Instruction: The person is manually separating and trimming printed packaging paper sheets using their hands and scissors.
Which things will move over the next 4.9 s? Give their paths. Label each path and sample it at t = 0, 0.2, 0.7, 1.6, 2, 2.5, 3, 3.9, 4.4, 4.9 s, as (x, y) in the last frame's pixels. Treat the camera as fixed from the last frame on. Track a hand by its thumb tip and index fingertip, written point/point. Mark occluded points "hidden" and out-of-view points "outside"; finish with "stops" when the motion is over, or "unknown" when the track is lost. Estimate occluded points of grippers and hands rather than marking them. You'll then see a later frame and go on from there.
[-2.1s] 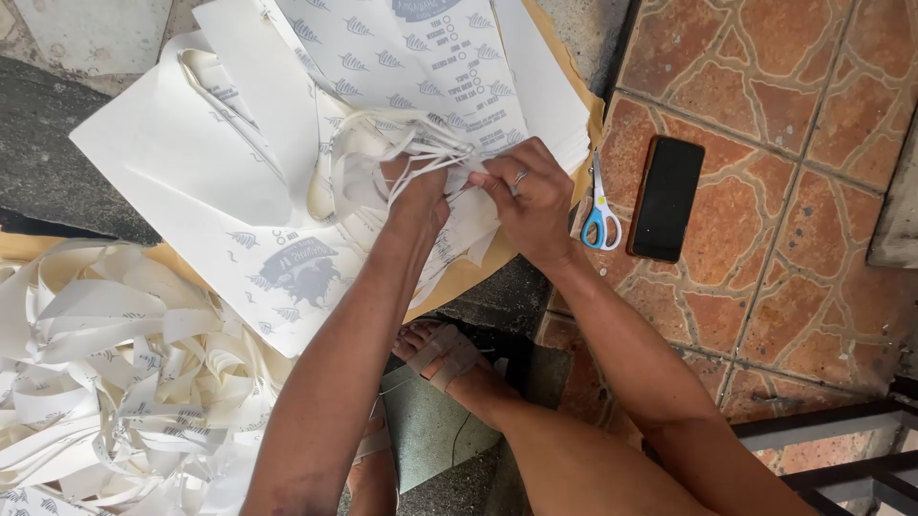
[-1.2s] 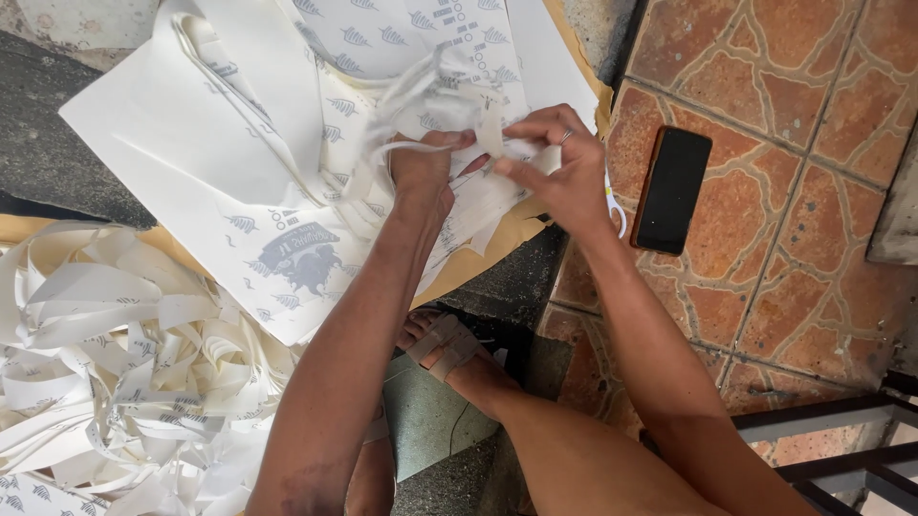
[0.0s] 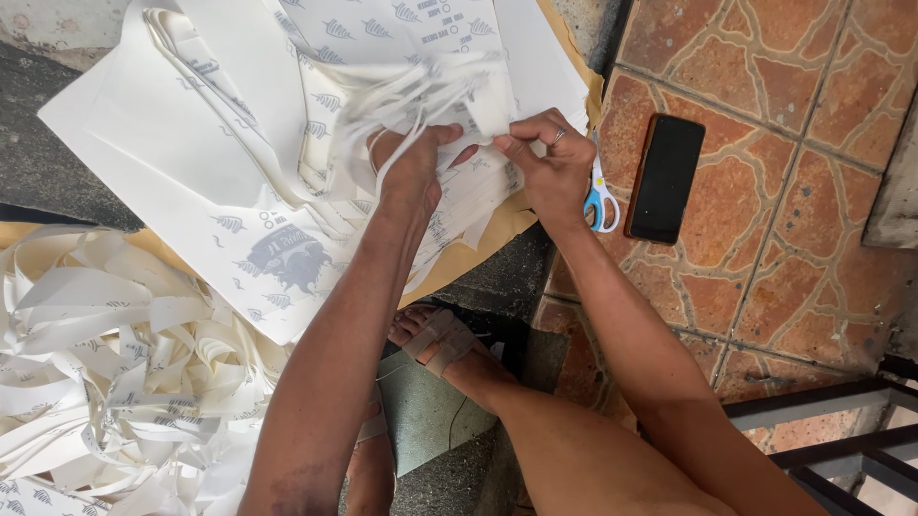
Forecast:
trimmed stack of printed paper wrappers: (423, 93) (422, 95) (426, 98) (406, 239) (364, 272) (379, 269) (385, 278) (390, 309) (248, 293) (216, 308)
bunch of white paper offcut strips: (330, 122) (336, 124) (347, 107) (322, 108) (262, 128) (252, 145) (245, 147) (273, 171) (338, 79) (230, 101)
left hand: (464, 124)/(439, 122) (467, 126)/(438, 127) (461, 129)/(454, 118) (349, 345)/(356, 312) (326, 357)/(336, 336) (345, 313)/(351, 325) (348, 332)/(361, 353) (337, 366)/(351, 373) (220, 398)/(231, 399) (164, 403)/(175, 421)
right hand: (496, 137)/(506, 134) (499, 129)/(509, 129) (546, 114)/(549, 107) outside/(588, 55) (366, 156)/(328, 46) (338, 105)/(319, 98) (353, 115)/(314, 94) (382, 161)/(347, 108) (421, 50)/outside (372, 284)/(292, 160)

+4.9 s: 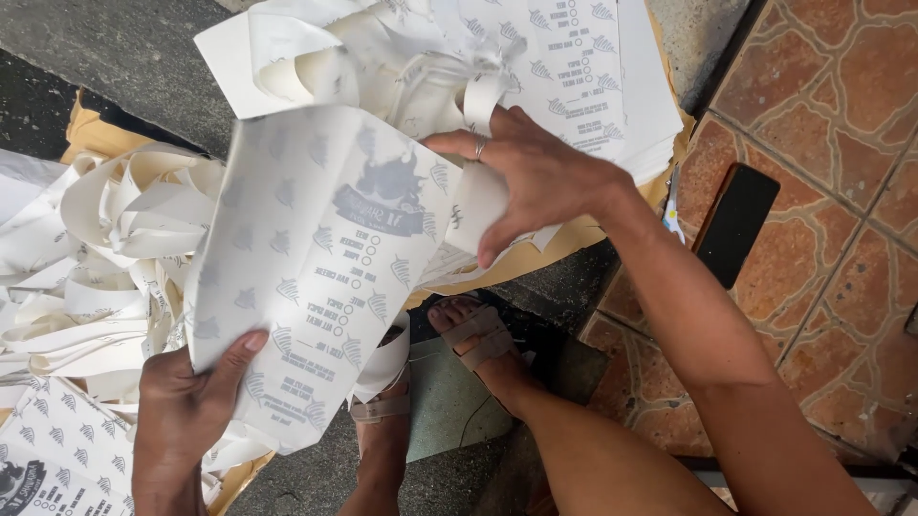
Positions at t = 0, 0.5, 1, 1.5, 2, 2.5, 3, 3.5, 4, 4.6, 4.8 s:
trimmed stack of printed paper wrappers: (316, 265) (299, 250) (313, 255) (315, 263) (324, 264) (327, 260) (336, 267) (77, 387) outside (80, 472) (81, 490)
bunch of white paper offcut strips: (402, 79) (372, 76) (363, 84) (368, 90) (378, 92) (362, 84) (368, 100) (322, 147) outside (163, 341) (166, 358)
left hand: (256, 343)/(257, 364) (280, 340)/(262, 386) (286, 348)/(311, 359) (288, 367)/(310, 348) (287, 374)/(291, 399) (300, 365)/(312, 353) (299, 373)/(326, 365) (149, 460)/(222, 441) outside (165, 507)/outside outside
right hand: (482, 272)/(429, 143) (419, 212)/(435, 164) (480, 164)/(432, 169) (455, 168)/(427, 183) (478, 130)/(472, 121) (471, 193)/(460, 142) (474, 201)/(470, 188) (366, 135)/(377, 125) outside (84, 355)/(47, 310) (77, 360)/(40, 335)

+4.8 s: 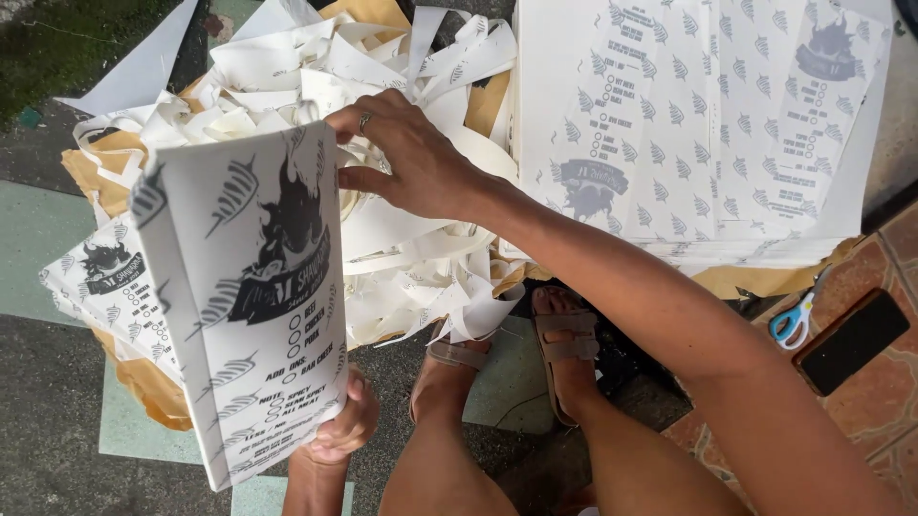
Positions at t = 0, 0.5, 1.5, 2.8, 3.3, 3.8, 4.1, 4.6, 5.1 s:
trimmed stack of printed paper wrappers: (258, 294) (336, 297) (401, 231) (162, 290) (168, 283) (173, 276) (164, 282) (182, 282) (182, 282)
bunch of white paper offcut strips: (394, 215) (340, 154) hidden hidden hidden hidden hidden hidden hidden
batch of large printed paper sheets: (696, 122) (696, 122) (696, 122) (696, 122) (696, 122) (696, 122) (696, 122) (726, 105) (731, 92)
left hand: (302, 369)/(355, 397) (344, 426)/(367, 411) (310, 321)/(378, 288) (185, 356)/(176, 355) unknown
right hand: (333, 181)/(324, 145) (411, 146)/(391, 106) (438, 223)/(451, 208) (570, 188)/(571, 161) (586, 215)/(594, 181) (563, 232)/(575, 201) (569, 226)/(572, 198) (590, 209)/(591, 210) (602, 196)/(607, 190)

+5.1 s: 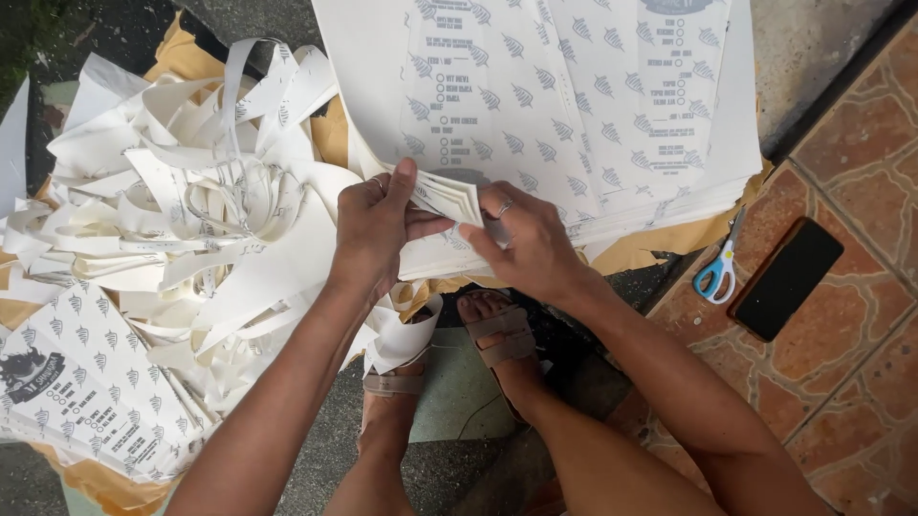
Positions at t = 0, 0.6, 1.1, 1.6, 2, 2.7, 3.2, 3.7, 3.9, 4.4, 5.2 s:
batch of large printed paper sheets: (538, 93) (531, 104) (533, 115) (539, 119) (540, 119) (535, 104) (542, 109) (540, 104) (536, 103) (540, 112) (537, 114)
left hand: (409, 158)/(431, 186) (424, 172)/(427, 184) (440, 214)/(416, 182) (440, 218)/(412, 183) (415, 177)/(420, 170) (553, 217)/(541, 185) (546, 219)/(544, 187) (545, 210)/(549, 176) (545, 215)/(547, 177) (542, 217)/(542, 177) (536, 203)/(538, 165)
right hand: (458, 220)/(464, 212) (454, 205)/(455, 210) (485, 245)/(484, 222) (509, 229)/(507, 227) (526, 215)/(519, 219) (552, 205)/(554, 206) (560, 205)/(558, 206) (553, 195)/(563, 197) (565, 189)/(570, 202) (572, 199)/(570, 214) (564, 197)/(568, 205)

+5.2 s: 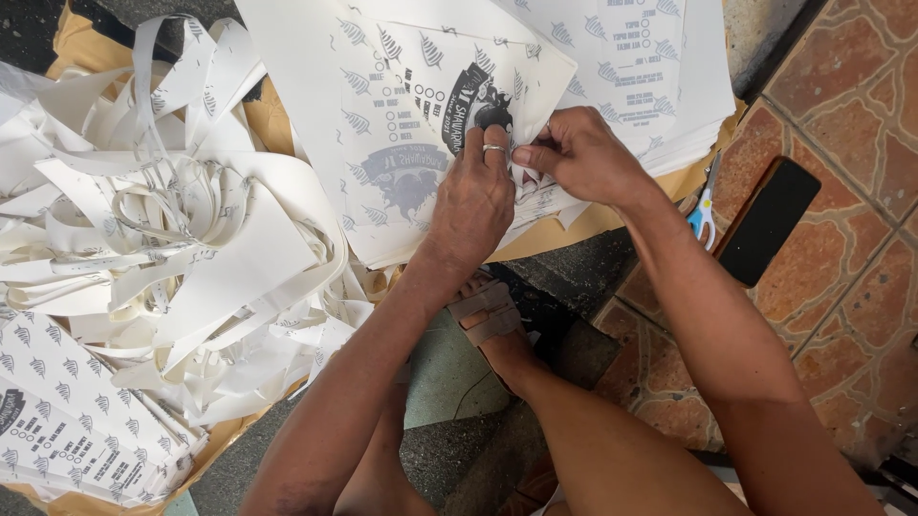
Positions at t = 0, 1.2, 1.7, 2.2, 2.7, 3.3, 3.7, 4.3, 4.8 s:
batch of large printed paper sheets: (488, 72) (491, 59) (491, 58) (491, 61) (491, 63) (503, 60) (498, 59) stops
left hand: (499, 171)/(496, 129) (490, 161)/(505, 119) (493, 161)/(508, 125) (498, 158)/(508, 130) (504, 160)/(510, 134) (505, 160)/(517, 134) (502, 158)/(517, 125) (499, 155)/(511, 143) (503, 160)/(516, 142)
right hand: (528, 162)/(534, 169) (517, 166)/(544, 143) (522, 164)/(524, 138) (522, 162)/(518, 131) (526, 164)/(536, 176) (531, 164)/(548, 166) (528, 158)/(537, 165) (527, 159)/(535, 161) (535, 159)/(554, 165)

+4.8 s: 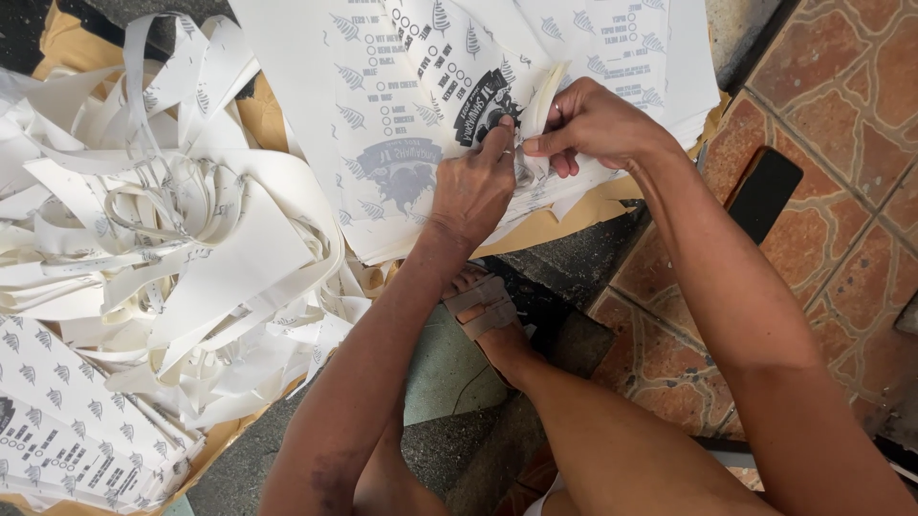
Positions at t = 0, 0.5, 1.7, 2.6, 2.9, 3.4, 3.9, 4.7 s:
batch of large printed paper sheets: (488, 57) (480, 48) (493, 46) outside outside (487, 53) stops
left hand: (497, 154)/(509, 136) (499, 142)/(506, 112) (514, 138)/(513, 141) (486, 134)/(479, 87) (419, 41)/(427, 85) (342, 135)/(333, 156) (337, 141)/(334, 152) (339, 142)/(332, 148)
right hand: (528, 152)/(547, 157) (530, 132)/(545, 144) (527, 140)/(542, 142) (503, 54)/(516, 50) (449, 103)/(451, 86) (391, 161)/(374, 110) stops

